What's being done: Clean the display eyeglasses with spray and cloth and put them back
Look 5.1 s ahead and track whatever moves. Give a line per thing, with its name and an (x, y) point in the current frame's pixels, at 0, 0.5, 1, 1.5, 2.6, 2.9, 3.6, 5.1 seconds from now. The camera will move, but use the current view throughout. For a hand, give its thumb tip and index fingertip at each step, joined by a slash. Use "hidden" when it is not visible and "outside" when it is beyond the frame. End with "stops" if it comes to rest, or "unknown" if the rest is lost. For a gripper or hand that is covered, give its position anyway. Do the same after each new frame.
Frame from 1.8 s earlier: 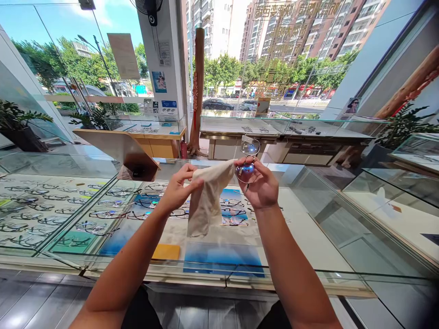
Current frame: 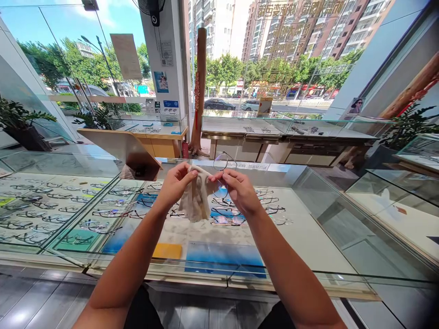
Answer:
thin round-framed eyeglasses: (221, 175) (217, 178) (218, 178) (218, 177) (213, 181) (213, 181) (212, 181) (204, 181)
beige cleaning cloth: (196, 195) (206, 198) (211, 198) (211, 204) (213, 192) (207, 188) (206, 188) (197, 190)
left hand: (200, 172)/(192, 178) (205, 178)/(195, 185) (210, 186)/(210, 189) (216, 187)/(215, 186) (213, 182)/(213, 192) (218, 187)/(215, 180) (216, 188)/(215, 179) (201, 173)/(203, 180)
right hand: (222, 174)/(215, 179) (220, 171)/(213, 175) (218, 172)/(213, 176) (217, 177)/(211, 181) (217, 176)/(208, 177) (215, 176)/(212, 178) (214, 177)/(210, 179) (208, 184)/(207, 190)

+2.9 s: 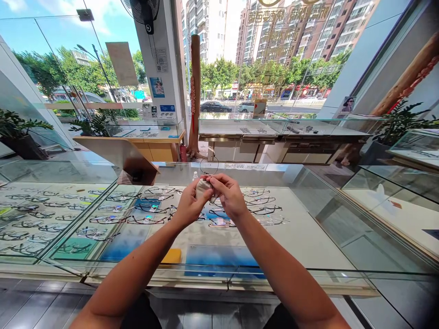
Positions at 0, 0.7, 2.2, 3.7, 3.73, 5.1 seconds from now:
beige cleaning cloth: (204, 190) (202, 191) (194, 193) (198, 197) (198, 196) (159, 191)
left hand: (214, 189)/(211, 182) (212, 190)/(212, 182) (197, 176)/(200, 182) (199, 181)/(201, 180) (201, 181)/(201, 180) (208, 186)/(197, 165)
right hand: (210, 178)/(208, 180) (210, 179)/(206, 181) (204, 186)/(203, 193) (204, 188)/(203, 194) (203, 189)/(202, 194) (215, 178)/(217, 186)

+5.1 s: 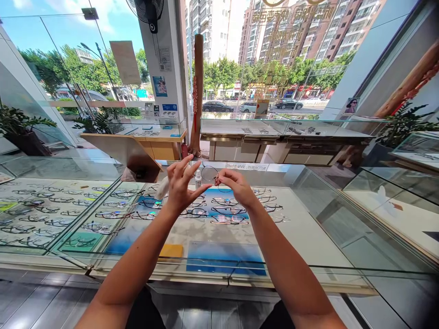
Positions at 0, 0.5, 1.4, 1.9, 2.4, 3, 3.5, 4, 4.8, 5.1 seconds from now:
thin round-framed eyeglasses: (215, 177) (213, 177) (204, 171) (214, 122) (217, 129) stops
beige cleaning cloth: (163, 187) (161, 186) (157, 194) (144, 162) (145, 165) (176, 140) stops
left hand: (211, 184)/(201, 163) (209, 183)/(202, 168) (200, 175)/(183, 166) (206, 134)/(183, 119) (207, 143)/(193, 124) (207, 141)/(194, 122) (206, 144)/(190, 123) (205, 146)/(189, 122) (205, 140)/(192, 120) (205, 139)/(193, 118)
right hand: (218, 176)/(219, 184) (216, 179)/(217, 186) (215, 177)/(223, 166) (230, 134)/(239, 118) (233, 141)/(244, 123) (235, 140)/(243, 124) (235, 142)/(243, 125) (236, 144)/(242, 127) (235, 143)/(245, 128) (234, 144)/(243, 123)

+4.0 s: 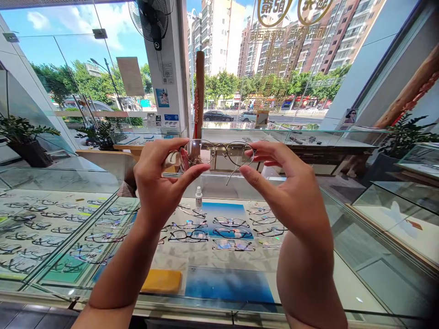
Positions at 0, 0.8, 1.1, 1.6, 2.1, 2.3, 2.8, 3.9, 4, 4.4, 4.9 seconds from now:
thin round-framed eyeglasses: (219, 151) (221, 151) (221, 151) (221, 148) (220, 144) (219, 143) (215, 145) stops
beige cleaning cloth: (173, 163) (173, 160) (175, 159) (178, 160) (178, 161) (178, 163) (181, 170) (179, 161) (178, 161) (182, 161) (181, 164)
left hand: (206, 168)/(189, 143) (206, 162)/(193, 140) (207, 160)/(194, 137) (209, 158)/(192, 138) (208, 158)/(186, 135) (205, 156)/(185, 133) (205, 154)/(193, 135) (205, 154)/(187, 133) (203, 154)/(185, 131) (203, 153)/(187, 130) (203, 156)/(182, 132)
right hand: (241, 167)/(247, 148) (240, 168)/(251, 151) (239, 168)/(249, 146) (242, 165)/(248, 141) (243, 159)/(247, 134) (241, 160)/(246, 133) (232, 161)/(238, 133) (234, 158)/(241, 135) (232, 158)/(239, 135) (233, 158)/(235, 133) (246, 145)/(237, 134)

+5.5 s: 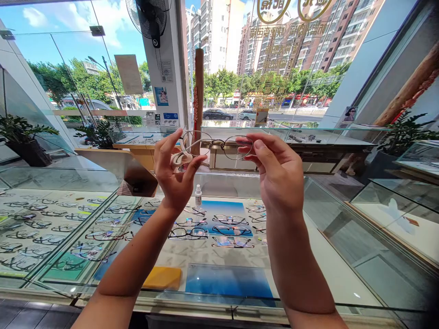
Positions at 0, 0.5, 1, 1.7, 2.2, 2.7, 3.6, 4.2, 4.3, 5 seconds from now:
thin round-framed eyeglasses: (217, 145) (215, 144) (220, 144) (222, 144) (217, 146) (218, 152) (221, 158) (215, 161) (216, 162) (237, 194)
beige cleaning cloth: (180, 162) (177, 163) (173, 162) (174, 159) (176, 162) (176, 161) (180, 160) (192, 191) (190, 192) hidden
left hand: (205, 157)/(183, 132) (201, 155)/(177, 127) (198, 152)/(187, 126) (194, 156)/(191, 127) (211, 159)/(184, 129) (208, 157)/(190, 130) (202, 152)/(194, 141) (222, 164)/(214, 170) (220, 166)/(212, 171) (225, 195)/(226, 197)
right hand: (255, 141)/(244, 137) (251, 140)/(244, 138) (256, 138)/(248, 138) (258, 138)/(254, 136) (248, 140)/(244, 138) (242, 148)/(240, 143) (222, 160)/(222, 162) (217, 169)/(213, 169) (222, 171)/(216, 167) (279, 185)/(277, 186)

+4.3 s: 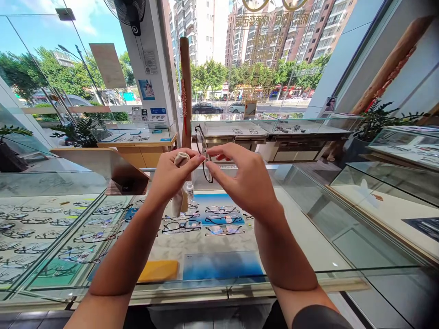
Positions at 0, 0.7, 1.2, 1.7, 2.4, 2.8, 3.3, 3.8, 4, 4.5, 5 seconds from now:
thin round-framed eyeglasses: (204, 154) (228, 186) (222, 198) (222, 196) (182, 221) (185, 216) (195, 189) (203, 188) stops
beige cleaning cloth: (180, 186) hidden hidden hidden hidden hidden (179, 214) (192, 208) stops
left hand: (208, 158)/(201, 164) (216, 187)/(217, 189) (214, 199)/(214, 203) (215, 198)/(216, 200) (178, 226)/(176, 224) (179, 226)/(178, 226) (195, 190)/(191, 191) (203, 188)/(200, 190) (207, 193)/(202, 193) (205, 191)/(201, 192) (203, 188)/(203, 190)
right hand: (210, 162)/(204, 159) (266, 174)/(264, 175) (260, 170)/(259, 173) (254, 171)/(256, 177) (247, 173)/(251, 179) (242, 175)/(249, 181) (225, 173)/(231, 182) (207, 192)/(209, 194) (205, 195)/(209, 197) (207, 193)/(212, 196) (227, 178)/(227, 177)

